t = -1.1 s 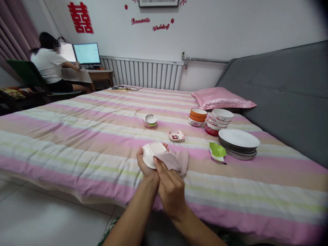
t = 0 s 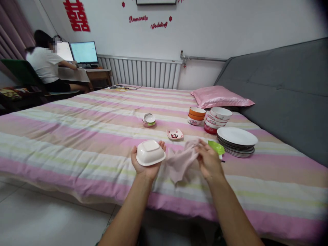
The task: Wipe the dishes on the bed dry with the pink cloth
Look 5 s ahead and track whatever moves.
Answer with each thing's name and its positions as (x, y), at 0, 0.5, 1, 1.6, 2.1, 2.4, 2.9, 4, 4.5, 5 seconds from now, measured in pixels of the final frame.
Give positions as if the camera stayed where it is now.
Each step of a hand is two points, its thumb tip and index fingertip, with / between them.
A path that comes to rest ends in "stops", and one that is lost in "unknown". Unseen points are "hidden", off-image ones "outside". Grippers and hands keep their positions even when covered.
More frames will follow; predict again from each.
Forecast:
white square bowl: (150, 152) (150, 151) (149, 152) (152, 153) (158, 155) (152, 154) (137, 151) hidden hidden (174, 156)
pink cloth: (182, 160) (184, 158) (185, 157) (193, 155) (188, 158) (184, 156) (157, 108) (177, 163) (174, 158) (179, 164)
left hand: (136, 145)/(152, 139) (137, 146)/(151, 139) (136, 146)/(148, 142) (140, 145)/(153, 141) (148, 145)/(159, 144) (142, 145)/(153, 142) (125, 145)/(136, 141) unknown
right hand: (196, 147)/(198, 139) (196, 145)/(195, 138) (191, 168)/(194, 163) (209, 143)/(205, 147) (201, 164)/(199, 166) (192, 155)/(191, 161) (171, 93)/(174, 102) (183, 169)/(180, 171) (180, 168)/(176, 162) (185, 164)/(183, 163)

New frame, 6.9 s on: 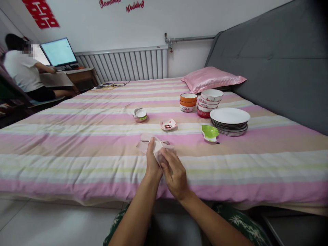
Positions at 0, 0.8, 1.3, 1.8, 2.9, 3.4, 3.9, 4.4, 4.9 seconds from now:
white square bowl: (158, 150) hidden hidden (168, 149) (177, 156) (169, 156) (155, 151) (149, 150) (149, 150)
pink cloth: (164, 149) (163, 148) (145, 148) (149, 148) (153, 149) (150, 148) (168, 161) (167, 155) (166, 156)
right hand: (164, 163)/(161, 151) (163, 164)/(158, 155) (168, 161)/(164, 157) (177, 153)/(174, 149) (181, 144)/(180, 141) (179, 144)/(177, 143) (168, 152)/(163, 141) (163, 161)/(164, 143) (159, 167)/(150, 155)

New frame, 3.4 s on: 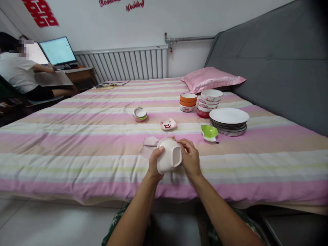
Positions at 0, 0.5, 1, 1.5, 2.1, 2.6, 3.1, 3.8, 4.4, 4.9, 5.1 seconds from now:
white square bowl: (169, 155) (155, 150) (149, 150) (149, 149) (150, 149) (152, 150) (149, 150) (150, 149) (149, 148) (151, 148) (152, 149)
pink cloth: (150, 147) (168, 161) (167, 155) (166, 155) (169, 163) (168, 169) (167, 165) (168, 156) (165, 166) (168, 164) (169, 165)
left hand: (163, 146)/(172, 137) (143, 141)/(156, 134) (136, 144)/(149, 138) (133, 145)/(150, 137) (135, 143)/(150, 136) (138, 144)/(151, 134) (135, 146)/(147, 136) (135, 144)/(150, 136) (133, 142)/(152, 130) (135, 141)/(155, 128) (136, 142)/(155, 127)
right hand: (179, 143)/(176, 142) (168, 151)/(163, 141) (163, 160)/(164, 143) (159, 167)/(150, 154) (172, 151)/(174, 145) (169, 153)/(167, 153) (163, 161)/(160, 161) (163, 164)/(157, 161) (168, 158)/(162, 156) (171, 151)/(170, 148) (170, 152)/(170, 150)

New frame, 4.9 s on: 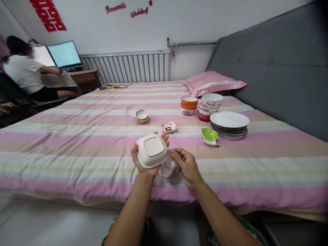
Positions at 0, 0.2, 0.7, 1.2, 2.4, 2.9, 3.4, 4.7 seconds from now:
white square bowl: (152, 150) (153, 151) (158, 154) (162, 155) (154, 144) (150, 145) (152, 145) (167, 152)
pink cloth: (169, 166) (169, 167) (174, 169) (179, 166) (183, 153) (176, 152) hidden (183, 154)
left hand: (137, 143)/(156, 130) (138, 143)/(156, 130) (147, 144)/(166, 135) (152, 141)/(172, 138) (149, 141)/(147, 135) (146, 140)/(144, 138) (148, 141)/(146, 138) (171, 155)/(170, 144)
right hand: (172, 153)/(171, 150) (170, 154)/(170, 152) (175, 152)/(175, 152) (178, 150)/(178, 150) (203, 141)/(208, 141) (188, 150)/(185, 146) unknown

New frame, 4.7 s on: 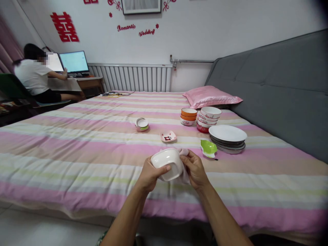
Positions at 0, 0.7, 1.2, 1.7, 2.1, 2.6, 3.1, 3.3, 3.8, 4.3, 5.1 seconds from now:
white square bowl: (167, 163) (165, 176) (165, 177) (166, 156) (162, 155) (161, 154) (172, 161) (172, 161) (169, 161) (169, 160) (161, 154)
pink cloth: (183, 166) (182, 174) (178, 176) (176, 172) (175, 169) (176, 169) (186, 166) (187, 166) (184, 168) (185, 170) (172, 172)
left hand: (172, 167)/(170, 154) (171, 180)/(174, 164) (171, 184)/(171, 171) (168, 154)/(166, 151) (162, 152)/(160, 148) (162, 154)/(158, 147) (175, 162)/(170, 153) (175, 163)/(172, 154) (171, 163)/(168, 153) (172, 162)/(168, 152) (159, 152)/(157, 147)
right hand: (180, 156)/(180, 152) (176, 164)/(177, 164) (168, 166)/(170, 166) (180, 151)/(179, 150) (179, 156)/(179, 154) (175, 154)/(171, 156) (186, 151)/(179, 151) (187, 151)/(178, 148) (183, 152)/(178, 149) (183, 151)/(177, 149) (176, 156)/(171, 152)

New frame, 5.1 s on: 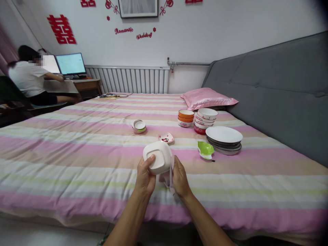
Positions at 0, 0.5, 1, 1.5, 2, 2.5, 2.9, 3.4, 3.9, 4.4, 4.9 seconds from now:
white square bowl: (157, 157) (154, 155) (152, 154) (168, 170) (162, 166) (160, 162) (162, 163) (165, 167) (164, 164) (161, 163) (160, 161)
pink cloth: (169, 176) (165, 177) (172, 170) (178, 161) (165, 157) (170, 157) (170, 157) (175, 165) (176, 171) (167, 166) (172, 171)
left hand: (155, 155)/(154, 149) (150, 152)/(149, 148) (152, 153)/(148, 148) (172, 175)/(169, 165) (168, 170)/(166, 164) (168, 166)/(162, 158) (169, 167)/(164, 161) (172, 173)/(169, 163) (171, 167)/(165, 158) (166, 167)/(161, 165) (168, 163)/(159, 160)
right hand: (172, 159)/(168, 154) (164, 163)/(160, 160) (179, 155)/(175, 156) (178, 156)/(174, 159) (167, 166)/(162, 158) (172, 160)/(170, 168) (171, 163)/(167, 156) (173, 162)/(170, 159) (177, 158)/(171, 153) (169, 164)/(162, 159) (177, 157)/(170, 150)

